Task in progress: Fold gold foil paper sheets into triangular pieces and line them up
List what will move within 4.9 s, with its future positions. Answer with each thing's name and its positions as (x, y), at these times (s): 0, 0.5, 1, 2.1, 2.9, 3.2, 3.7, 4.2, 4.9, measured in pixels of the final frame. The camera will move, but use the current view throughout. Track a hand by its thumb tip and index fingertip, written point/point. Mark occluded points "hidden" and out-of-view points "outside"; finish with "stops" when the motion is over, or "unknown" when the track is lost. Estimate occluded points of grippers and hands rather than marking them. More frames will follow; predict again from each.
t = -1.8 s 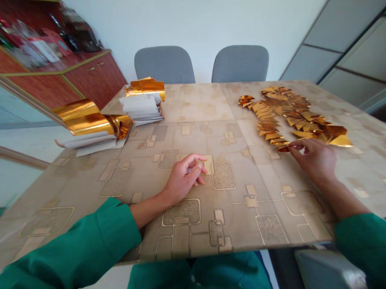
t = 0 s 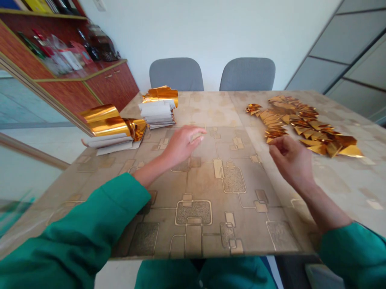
gold foil sheet with white back: hidden (167, 95) (167, 92) (219, 179) stops
left hand: (202, 138)/(206, 134) (171, 92)/(168, 90) (159, 84)/(158, 88) (208, 160)/(207, 162) (205, 190)/(206, 196) (203, 187)/(208, 189) (222, 227)/(226, 189) (221, 227)/(227, 191) (221, 228)/(227, 193)
right hand: (271, 147)/(270, 147) (240, 153)/(238, 154) (240, 152)/(238, 155) (231, 180)/(215, 174) (228, 174)/(234, 182) (230, 176)/(235, 181) (229, 175)/(233, 177) (229, 171)/(235, 178) (228, 170)/(233, 173)

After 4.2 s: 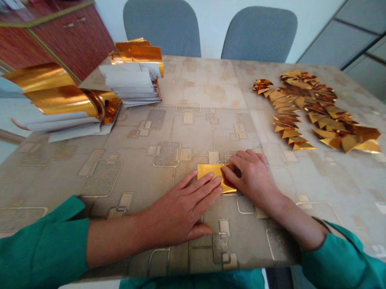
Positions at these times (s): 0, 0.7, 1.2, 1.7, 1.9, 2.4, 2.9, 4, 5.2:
left hand: (213, 234)/(223, 192) (213, 235)/(222, 194) (211, 236)/(221, 192) (189, 228)/(207, 197) (189, 229)/(207, 197) (194, 217)/(207, 197) (207, 191)/(202, 191) (205, 177)/(207, 172) (213, 211)/(215, 181)
right hand: (226, 166)/(233, 174) (226, 164)/(230, 168) (230, 203)/(224, 192) (230, 208)/(225, 192) (224, 210)/(218, 194) (239, 204)/(236, 199) (219, 195)/(220, 187) (226, 177)/(223, 181) (223, 168)/(224, 165)

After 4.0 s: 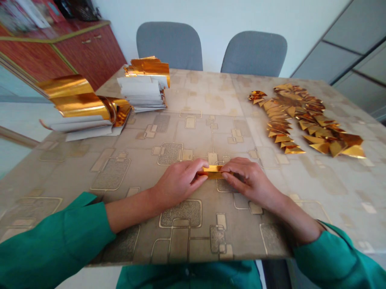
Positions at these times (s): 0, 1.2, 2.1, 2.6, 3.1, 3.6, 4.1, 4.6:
left hand: (205, 175)/(206, 171) (212, 207)/(214, 179) (210, 205)/(215, 180) (194, 203)/(198, 180) (198, 196)/(201, 180) (204, 180)/(203, 179) (206, 176)/(207, 169) (206, 180)/(200, 181)
right hand: (223, 174)/(221, 179) (221, 169)/(222, 165) (223, 185)/(222, 184) (221, 186)/(218, 182) (231, 185)/(229, 186) (220, 172)/(219, 165) (221, 171)/(219, 171) (221, 180)/(221, 178)

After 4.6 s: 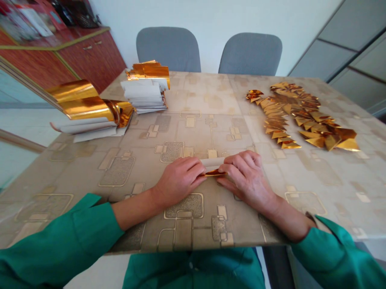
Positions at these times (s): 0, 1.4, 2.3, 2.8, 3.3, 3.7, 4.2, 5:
left hand: (206, 175)/(201, 177) (205, 175)/(202, 176) (203, 172)/(197, 172) (207, 175)/(208, 173) (209, 186)/(212, 179) (207, 186)/(212, 178) (197, 189)/(202, 179) (203, 175)/(205, 168)
right hand: (220, 174)/(221, 172) (221, 174)/(219, 175) (219, 170)/(224, 174) (218, 170)/(225, 175) (222, 170)/(225, 169) (220, 181)/(216, 181) (231, 183)/(224, 178) (224, 164)/(222, 161)

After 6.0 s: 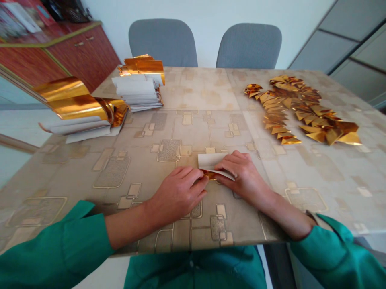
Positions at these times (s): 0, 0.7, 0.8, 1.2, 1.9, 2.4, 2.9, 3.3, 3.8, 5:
gold foil sheet with white back: (212, 166) (213, 167) (213, 170) (216, 173) (217, 174) (217, 175) (216, 176) (215, 177) (215, 175) (210, 167)
left hand: (206, 189)/(208, 181) (207, 181)/(211, 168) (204, 180)/(211, 176) (203, 179)/(209, 178) (203, 180)/(209, 177) (207, 188)/(209, 178) (208, 176)/(210, 163) (209, 177)/(212, 166) (207, 177)/(210, 174) (212, 194)/(213, 179)
right hand: (214, 175)/(216, 175) (218, 175)/(215, 175) (218, 176)/(215, 176) (231, 175)/(220, 172) (238, 178)/(226, 174) (220, 165)/(219, 159) (219, 163)/(217, 159) (216, 166)/(219, 170) (231, 179)/(219, 169) (215, 171)/(208, 173)

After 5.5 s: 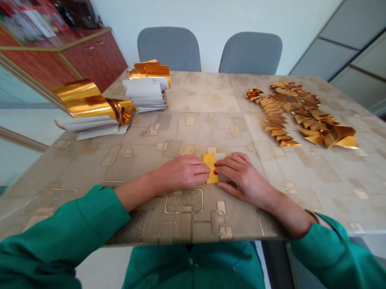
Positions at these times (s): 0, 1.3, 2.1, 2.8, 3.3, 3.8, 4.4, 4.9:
left hand: (206, 177)/(210, 180) (212, 169)/(208, 170) (211, 171)/(205, 168) (198, 172)/(207, 171) (201, 180)/(212, 174) (206, 184)/(213, 178) (213, 177)/(214, 177) (205, 187)/(211, 185)
right hand: (218, 182)/(215, 176) (217, 177)/(222, 181) (217, 179)/(216, 181) (218, 180)/(216, 182) (218, 181)/(216, 184) (227, 191)/(221, 188) (223, 184)/(219, 175) (223, 180)/(223, 180)

